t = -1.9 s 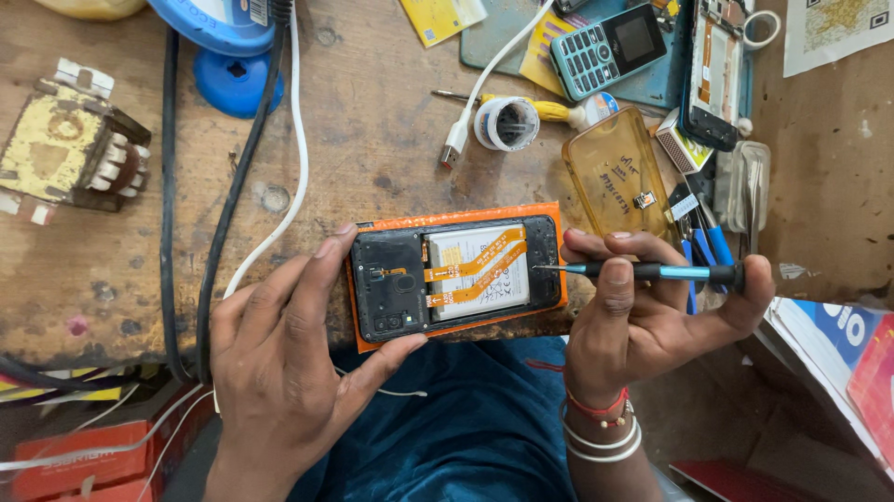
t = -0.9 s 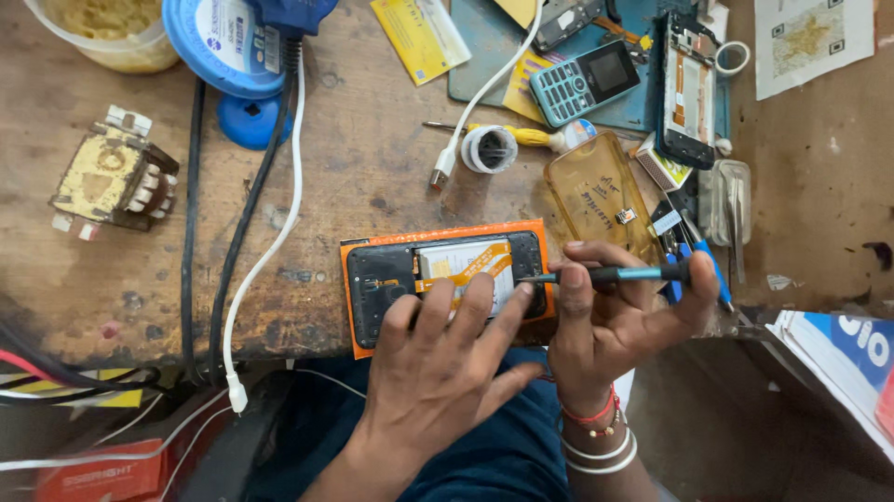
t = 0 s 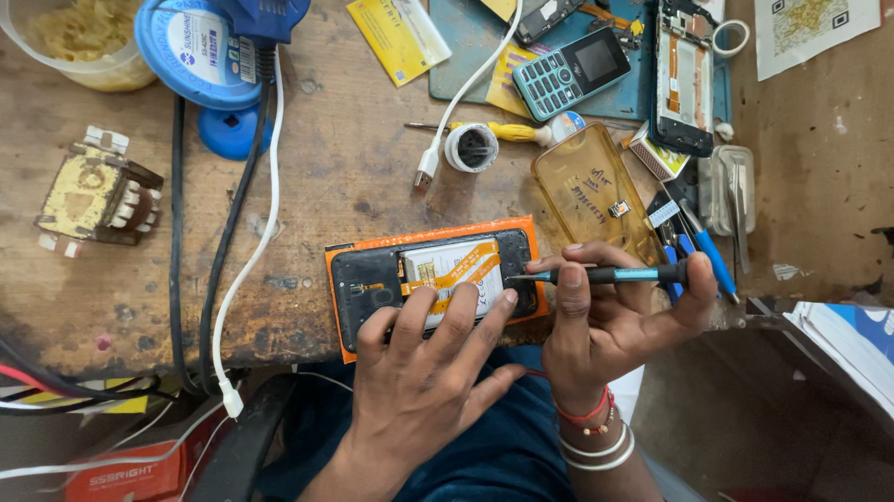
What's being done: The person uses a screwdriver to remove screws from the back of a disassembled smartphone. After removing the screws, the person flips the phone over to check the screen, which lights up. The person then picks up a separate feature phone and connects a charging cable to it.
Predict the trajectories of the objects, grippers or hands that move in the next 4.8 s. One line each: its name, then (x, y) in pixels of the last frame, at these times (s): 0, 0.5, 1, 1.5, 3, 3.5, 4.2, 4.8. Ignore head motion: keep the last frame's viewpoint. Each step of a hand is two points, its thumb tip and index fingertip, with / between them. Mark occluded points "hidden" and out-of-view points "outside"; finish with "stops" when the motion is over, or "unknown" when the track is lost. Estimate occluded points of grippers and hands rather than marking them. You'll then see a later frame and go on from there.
black and teal precision screwdriver: (601, 276) (586, 289) (559, 277) (557, 266) (517, 241) (513, 253) (706, 229) (607, 185)
left hand: (517, 373)/(506, 295) (513, 363)/(505, 294) (513, 358)/(504, 290) (446, 352)/(443, 302) (371, 230)/(378, 186) (374, 252)/(362, 206) unknown
right hand: (573, 268)/(686, 266) (549, 278)/(657, 287) (523, 283)/(604, 260) (522, 283)/(602, 240) (497, 257)/(560, 211) (492, 278)/(544, 223) (636, 226)/(683, 209) (584, 197)/(603, 188)

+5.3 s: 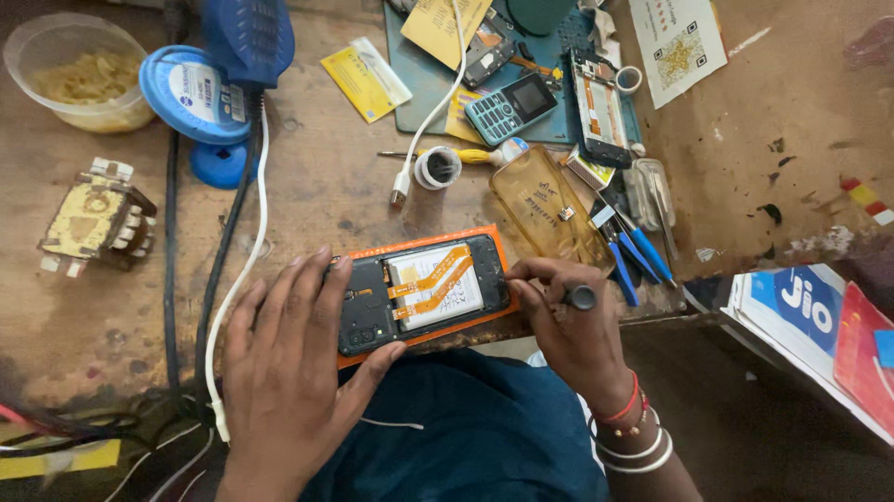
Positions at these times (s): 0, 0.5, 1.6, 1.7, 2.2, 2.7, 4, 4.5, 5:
black and teal precision screwdriver: (570, 294) (553, 319) (583, 287) (583, 287) (561, 270) (555, 249) (514, 248) (535, 258) (617, 212)
left hand: (397, 345)/(337, 262) (401, 347)/(346, 260) (400, 352)/(342, 269) (400, 352)/(341, 268) (401, 350)/(344, 264) (396, 345)/(339, 260) (372, 334)/(317, 257) (378, 345)/(323, 260) (379, 347)/(326, 264)
right hand: (518, 283)/(556, 289) (512, 288)/(543, 298) (555, 291)/(661, 292) (555, 289)/(659, 289) (538, 283)/(617, 260) (530, 278)/(597, 237) (497, 275)/(560, 225) (507, 282)/(579, 238) (584, 227)/(675, 149)

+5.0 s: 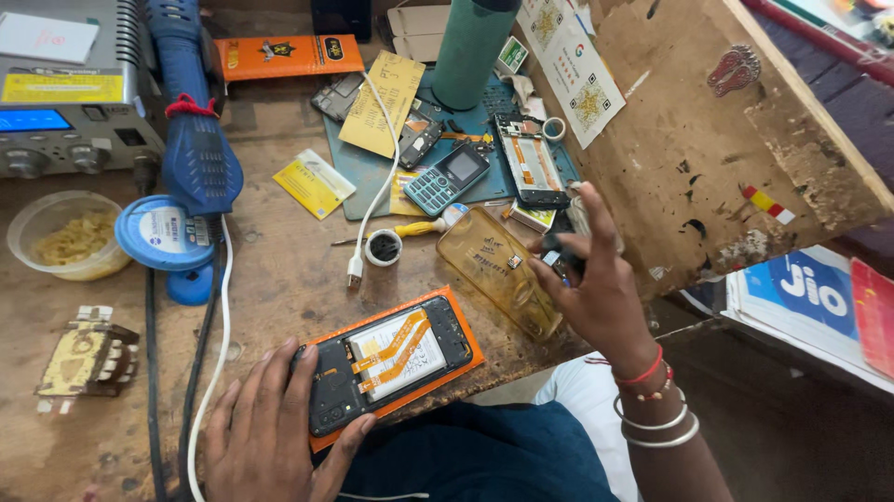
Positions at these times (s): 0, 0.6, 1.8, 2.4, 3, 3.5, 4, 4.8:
black and teal precision screwdriver: (562, 251) (536, 247) (494, 227) (511, 247) (470, 256) (476, 321) (491, 328) (510, 306)
left hand: (364, 422)/(301, 352) (365, 423)/(304, 352) (369, 423)/(311, 353) (368, 425)/(311, 355) (372, 420)/(314, 350) stops
right hand: (539, 268)/(594, 188) (509, 259)/(535, 174) (475, 242)/(488, 166) (501, 252)/(511, 169) (484, 255)/(463, 186) (485, 315)/(471, 259) (486, 315)/(487, 271) (496, 308)/(550, 283)

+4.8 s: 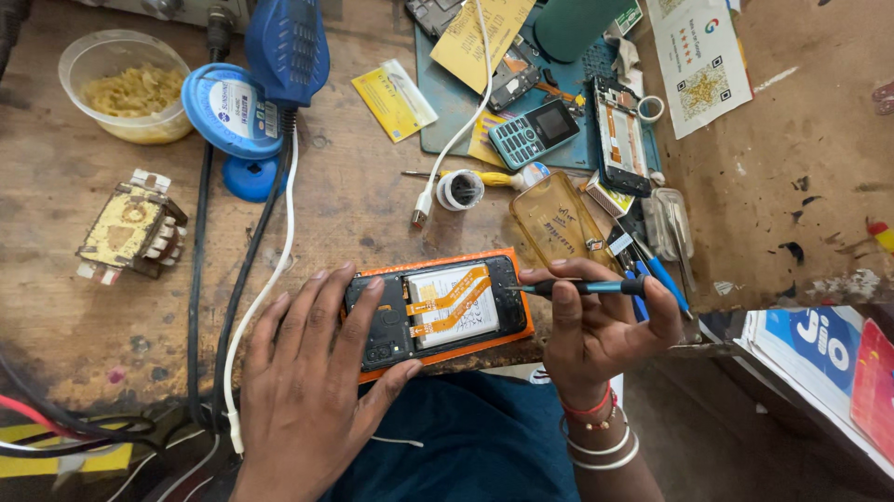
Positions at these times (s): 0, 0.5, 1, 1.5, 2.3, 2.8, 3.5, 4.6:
black and teal precision screwdriver: (581, 287) (575, 282) (572, 282) (559, 261) (550, 258) (544, 248) (545, 261) (537, 220)
right hand: (561, 285)/(638, 274) (561, 278)/(636, 270) (553, 279)/(623, 269) (525, 275)/(591, 236) (514, 284)/(578, 232) (518, 276)/(581, 221) (515, 283)/(584, 230) (535, 229)/(577, 149)

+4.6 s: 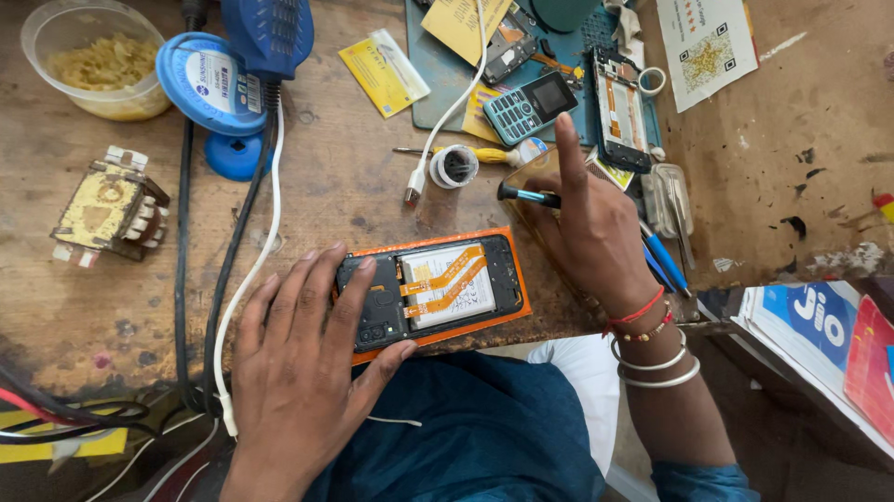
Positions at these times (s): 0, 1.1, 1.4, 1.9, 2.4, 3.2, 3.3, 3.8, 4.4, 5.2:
black and teal precision screwdriver: (534, 197) (596, 267) (542, 349) (530, 342) (634, 333) (596, 295) (595, 295) (597, 300) (584, 326) (572, 295)
right hand: (532, 207)/(575, 121) (576, 255)/(642, 200) (529, 319)/(610, 291) (524, 311)/(593, 295) (594, 321)/(615, 301) (580, 298)/(687, 288) (579, 298)/(684, 289) (578, 305)/(694, 294) (550, 324)/(657, 335) (543, 306)/(620, 282)

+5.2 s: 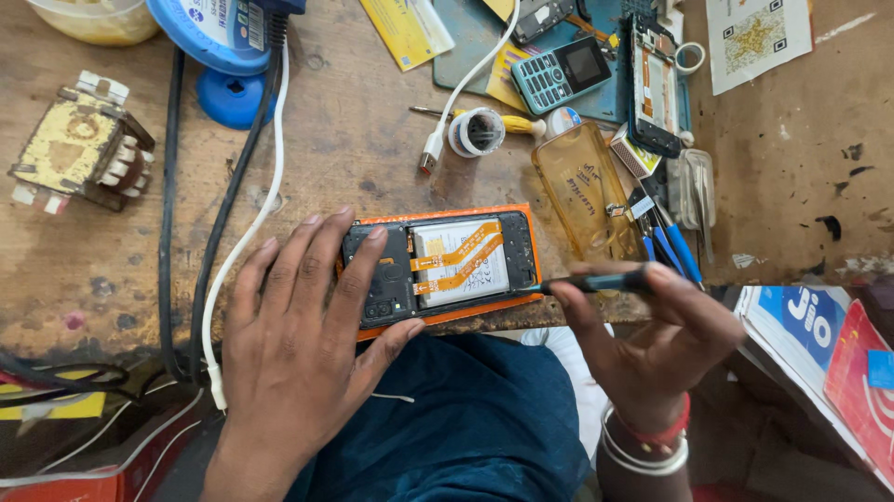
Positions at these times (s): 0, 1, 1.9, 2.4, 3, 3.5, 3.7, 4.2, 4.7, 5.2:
black and teal precision screwdriver: (594, 282) (572, 277) (609, 263) (610, 168) (576, 315) (596, 296) (585, 271) (568, 265) (654, 249) (625, 239)
right hand: (559, 291)/(652, 272) (543, 309)/(638, 275) (578, 272)/(670, 238) (581, 177)/(689, 92) (557, 296)/(669, 275) (569, 278)/(699, 268) (560, 257)/(690, 231) (561, 251)/(665, 209) (633, 244)/(766, 261) (604, 238)/(716, 238)

